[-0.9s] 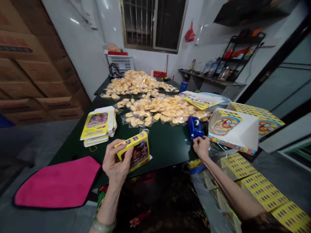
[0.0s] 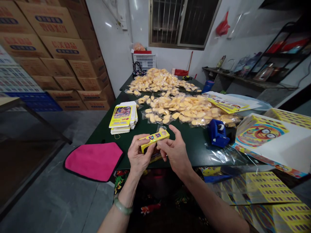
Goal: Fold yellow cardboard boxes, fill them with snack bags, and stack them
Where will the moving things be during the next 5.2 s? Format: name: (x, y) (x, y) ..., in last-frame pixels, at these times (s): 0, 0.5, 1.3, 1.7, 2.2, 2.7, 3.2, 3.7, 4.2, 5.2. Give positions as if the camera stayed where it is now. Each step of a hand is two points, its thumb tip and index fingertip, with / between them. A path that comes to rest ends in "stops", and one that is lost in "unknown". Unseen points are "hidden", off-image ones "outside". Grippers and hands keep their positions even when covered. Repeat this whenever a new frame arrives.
yellow printed cardboard box: (155, 144) (155, 144) (160, 153) (147, 143) (143, 143) (150, 145) (142, 145) (144, 141) (151, 141) (139, 144)
clear snack bag: (162, 129) (162, 129) (162, 129) (162, 129) (170, 122) (162, 130) hidden hidden hidden hidden
clear snack bag: hidden hidden hidden hidden hidden hidden (173, 116) (175, 108) (160, 128) hidden
left hand: (154, 144)/(150, 142) (152, 144)/(158, 134) unknown
right hand: (158, 142)/(169, 126) (155, 145)/(163, 134) (175, 161)/(167, 153) (168, 128)/(161, 134) (172, 123)/(171, 121) (164, 135)/(162, 134) (163, 125)/(165, 117) (178, 107)/(178, 106) (163, 124)/(161, 120) (158, 125)/(160, 122)

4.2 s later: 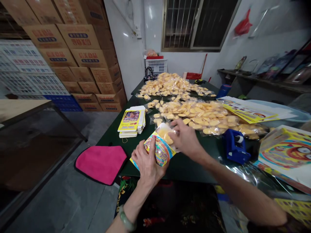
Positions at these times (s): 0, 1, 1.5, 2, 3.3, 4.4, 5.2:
yellow printed cardboard box: (156, 150) (145, 151) (151, 151) (159, 148) stops
clear snack bag: hidden (166, 127) (177, 122) (178, 134) hidden hidden hidden
left hand: (165, 157)/(152, 138) (154, 158)/(137, 140) (158, 159)/(144, 140) (167, 156)/(154, 137) (148, 137)/(141, 134) (148, 136)/(148, 134) (151, 138)/(154, 138)
right hand: (170, 132)/(169, 127) (166, 131)/(168, 128) (179, 126)/(180, 126) (180, 132)/(180, 133) (162, 138)/(157, 138) (168, 137)/(166, 134) (169, 137)/(167, 136)

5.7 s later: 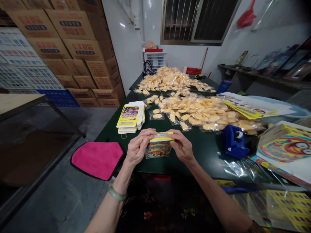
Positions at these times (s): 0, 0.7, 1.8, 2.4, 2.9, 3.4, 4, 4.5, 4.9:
yellow printed cardboard box: (159, 145) (163, 137) (160, 137) (161, 138) (159, 136) (156, 136) outside (291, 149) (294, 150)
left hand: (149, 140)/(155, 139) (160, 134)/(157, 133) (159, 134)/(156, 132) (159, 135)/(155, 133) (158, 135)/(158, 130) (151, 130)/(152, 122) (170, 140)/(168, 138) (162, 139)/(161, 136) (142, 116)/(131, 113)
right hand: (172, 141)/(167, 137) (249, 142)/(247, 142) (234, 147)/(234, 153) (169, 138)/(187, 118) (161, 131)/(171, 120) (160, 148)/(170, 135) outside (292, 143)/(296, 134) unknown

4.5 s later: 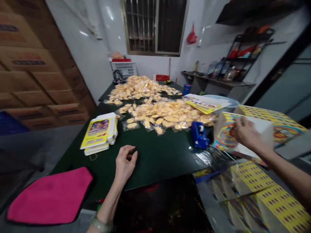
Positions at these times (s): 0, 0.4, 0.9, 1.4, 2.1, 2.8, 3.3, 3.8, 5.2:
yellow printed cardboard box: (98, 130) (99, 127) (127, 138) (140, 158) (142, 157) (146, 143) (138, 158) (134, 157) (126, 164)
left hand: (135, 151)/(134, 148) (114, 130)/(100, 130) (132, 157)/(125, 134) (144, 178)/(143, 153) (146, 175)/(138, 156) (149, 161)/(146, 155) (140, 168)/(141, 155) (141, 168)/(113, 156) (106, 156)/(114, 156)

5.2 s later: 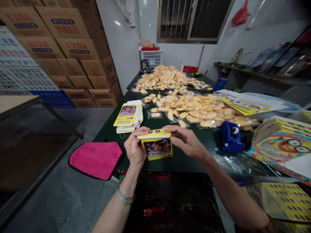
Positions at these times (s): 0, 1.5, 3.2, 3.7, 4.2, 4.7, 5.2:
yellow printed cardboard box: (157, 145) (156, 147) (169, 139) (174, 139) (176, 140) (176, 142) (149, 148)
left hand: (140, 134)/(146, 136) (157, 146)/(151, 138) (168, 138)/(164, 134) (174, 139)/(170, 136) (178, 144)/(175, 139) (176, 145)/(178, 140) (133, 135)/(129, 130)
right hand: (169, 138)/(165, 134) (167, 143)/(164, 140) (233, 141)/(231, 143) (208, 150)/(208, 140) (184, 143)/(191, 123) (175, 135)/(176, 137) (178, 157)/(174, 142)

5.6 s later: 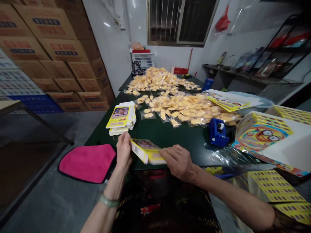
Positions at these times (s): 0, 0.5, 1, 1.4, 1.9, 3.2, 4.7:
yellow printed cardboard box: (147, 151) (141, 141) (141, 139) (152, 139) (145, 145) (137, 142) (153, 143)
clear snack bag: hidden (162, 115) (162, 115) (162, 115) (162, 115) (158, 121) (164, 133)
clear snack bag: hidden hidden hidden hidden hidden (163, 113) (167, 119)
left hand: (131, 135)/(128, 134) (146, 151)/(134, 130) (147, 149)/(135, 128) (158, 148)/(149, 125) (154, 150)/(144, 130) (143, 150)/(128, 132) (159, 151)/(153, 132)
right hand: (165, 157)/(158, 153) (165, 116)/(165, 112) unknown

